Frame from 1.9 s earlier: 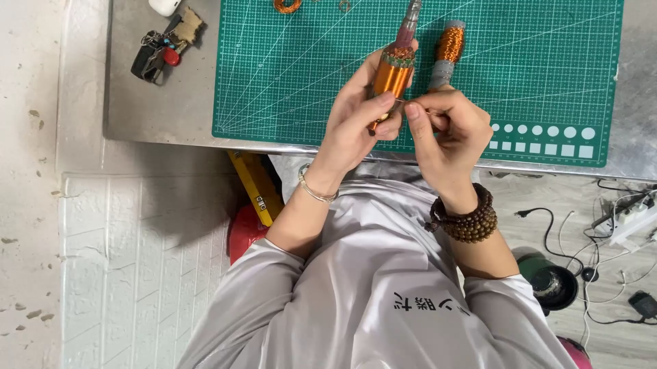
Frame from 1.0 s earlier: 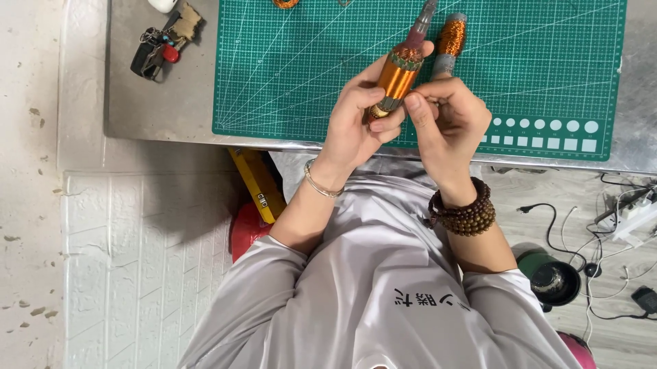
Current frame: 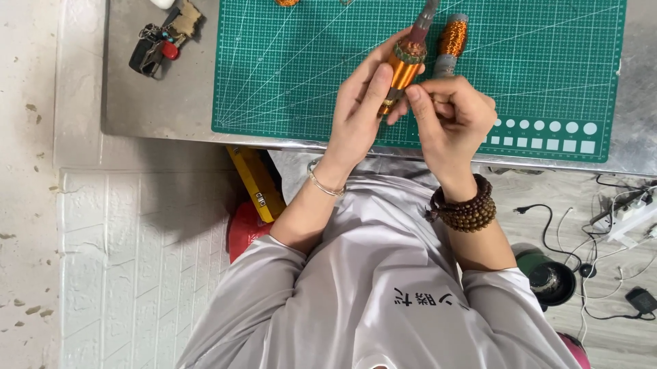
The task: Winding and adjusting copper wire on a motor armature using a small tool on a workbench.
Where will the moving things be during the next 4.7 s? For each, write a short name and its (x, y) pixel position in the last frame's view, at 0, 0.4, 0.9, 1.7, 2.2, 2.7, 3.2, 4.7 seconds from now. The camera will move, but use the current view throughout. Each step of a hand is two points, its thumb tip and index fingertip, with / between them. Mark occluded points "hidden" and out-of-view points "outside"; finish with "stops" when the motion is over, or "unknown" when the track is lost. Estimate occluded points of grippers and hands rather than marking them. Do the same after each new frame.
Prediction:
copper-wound motor armature: (403, 70) (391, 71) (396, 76) (404, 71) (397, 69) (379, 57) (392, 81) outside
gray tube spool of copper wire: (450, 49) (450, 49) (450, 49) (450, 49) (450, 49) (450, 49) (452, 52) (491, 37)
small wooden tool: hidden hidden hidden (437, 99) (438, 93) (393, 82) (349, 72) hidden
left hand: (388, 70)/(409, 36) (393, 96)/(410, 42) (390, 91)/(421, 49) (387, 72)/(416, 50) (389, 87)/(405, 44) (384, 74)/(389, 30) (398, 99)/(393, 46) (326, 8)/outside
right hand: (411, 87)/(413, 95) (407, 90)/(410, 98) (412, 94)/(413, 101) (411, 89)/(417, 99) (412, 86)/(418, 97) (417, 78)/(416, 83) (427, 84)/(428, 91) (469, 14)/(475, 30)

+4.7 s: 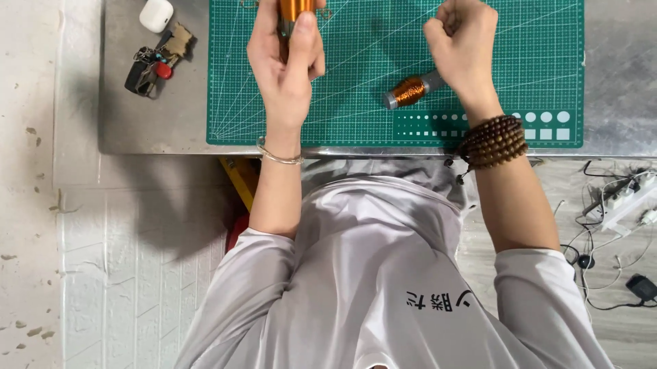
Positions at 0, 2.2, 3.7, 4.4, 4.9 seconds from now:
copper-wound motor armature: (296, 6) hidden (374, 74) (374, 84) (373, 86)
right hand: (439, 22)/(445, 35) (446, 7)/(462, 21) (390, 87)/(391, 99) (390, 95)/(396, 99) (388, 98)/(396, 102)

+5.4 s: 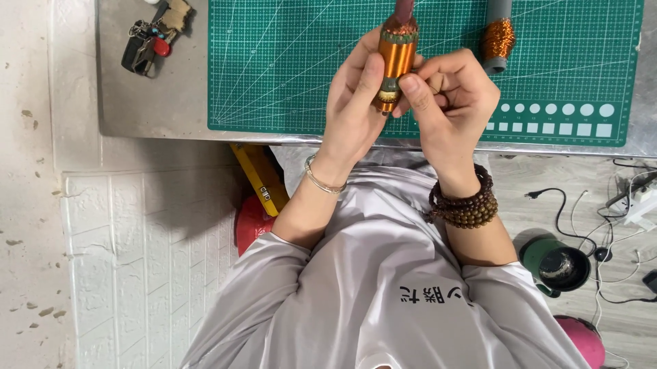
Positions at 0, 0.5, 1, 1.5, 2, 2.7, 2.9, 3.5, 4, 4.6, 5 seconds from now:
copper-wound motor armature: (395, 57) (394, 75) (390, 73) (392, 66) (400, 61) (392, 75) (396, 74) (396, 74) (401, 67) (397, 70) (400, 72)
small wooden tool: hidden (437, 99) (436, 94) (437, 89) (438, 83) (438, 88) (438, 90) stops
left hand: (376, 62)/(404, 32) (390, 102)/(412, 45) (389, 87)/(420, 51) (371, 58)/(404, 37) (382, 63)/(405, 16) (402, 99)/(409, 40) (389, 88)/(409, 47) (397, 95)/(421, 44) (378, 70)/(403, 38) (399, 94)/(411, 43) (396, 83)/(418, 47)
right hand: (406, 78)/(418, 82) (407, 89)/(419, 95) (410, 86)/(419, 91) (408, 76)/(416, 80) (413, 77)/(420, 83) (412, 84)/(420, 91) stops

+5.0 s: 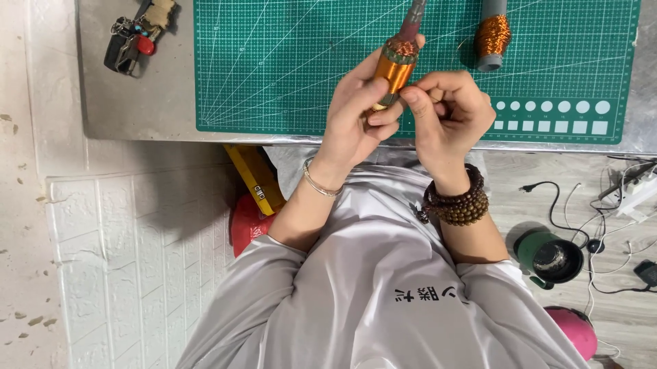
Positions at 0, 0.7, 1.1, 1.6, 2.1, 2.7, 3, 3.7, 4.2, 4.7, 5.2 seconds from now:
copper-wound motor armature: (394, 72) (397, 66) (397, 57) (398, 58) (393, 61) (393, 59) (400, 50) (398, 43) (396, 50) (394, 55) (395, 63)
left hand: (391, 83)/(412, 46) (385, 76)/(401, 39) (385, 68)/(402, 34) (392, 80)/(404, 37) (387, 74)/(411, 40) (369, 62)/(412, 31) (379, 56)/(406, 27) (391, 63)/(406, 31) (391, 74)/(404, 35) (390, 77)/(402, 37) (386, 66)/(415, 38)
right hand: (408, 85)/(417, 92) (408, 81)/(416, 89) (410, 73)/(415, 81) (414, 72)/(415, 83) (411, 71)/(411, 85) (411, 69)/(412, 80) (412, 62)/(413, 75) (404, 60)/(405, 66) (409, 64)/(409, 69) (408, 71)/(411, 73) (411, 71)/(413, 75)

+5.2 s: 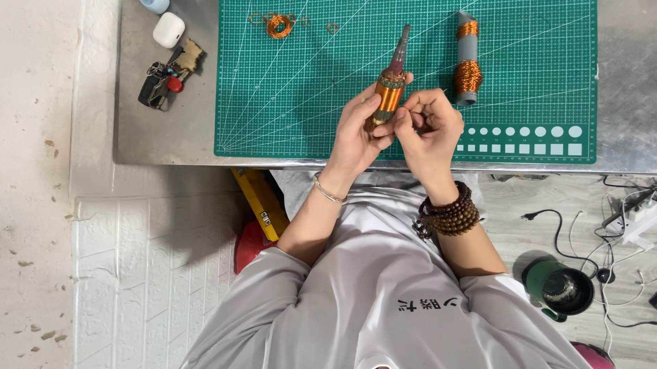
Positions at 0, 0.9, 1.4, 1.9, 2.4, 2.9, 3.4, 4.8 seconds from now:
left hand: (379, 100)/(403, 78) (377, 95)/(393, 84) (374, 89)/(395, 77) (385, 105)/(395, 81) (380, 95)/(387, 67) (371, 95)/(387, 80) (371, 91)/(386, 72) (374, 90)/(392, 72)
right hand: (401, 104)/(403, 107) (398, 104)/(402, 109) (396, 103)/(398, 106) (400, 104)/(401, 106) (397, 100)/(398, 105) (395, 103)/(395, 107) (388, 99)/(389, 103) (398, 101)/(397, 102)

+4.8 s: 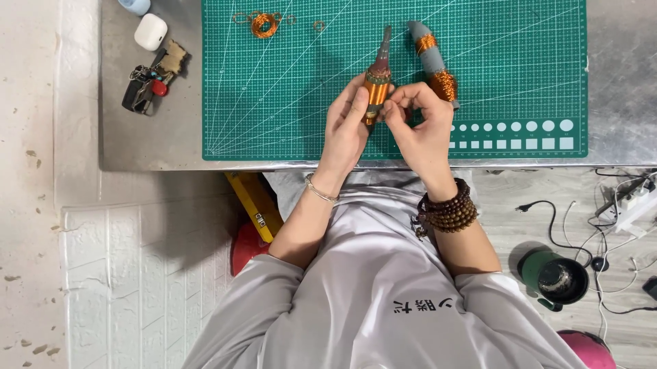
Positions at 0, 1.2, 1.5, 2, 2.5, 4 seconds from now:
copper-wound motor armature: (375, 93) (375, 88) (374, 90) (363, 85) (357, 83) (346, 89)
gray tube spool of copper wire: (434, 65) (434, 65) (434, 65) (427, 83) (439, 69) (439, 69)
left hand: (363, 89)/(380, 70) (374, 99)/(381, 73) (380, 104)/(380, 74) (370, 98)/(370, 70) (361, 96)/(360, 66) (350, 101)/(350, 68)
right hand: (387, 99)/(386, 101) (383, 101)/(382, 103) (387, 102)/(386, 101) (431, 101)/(432, 89) (379, 110)/(377, 91) (410, 89)/(405, 93)

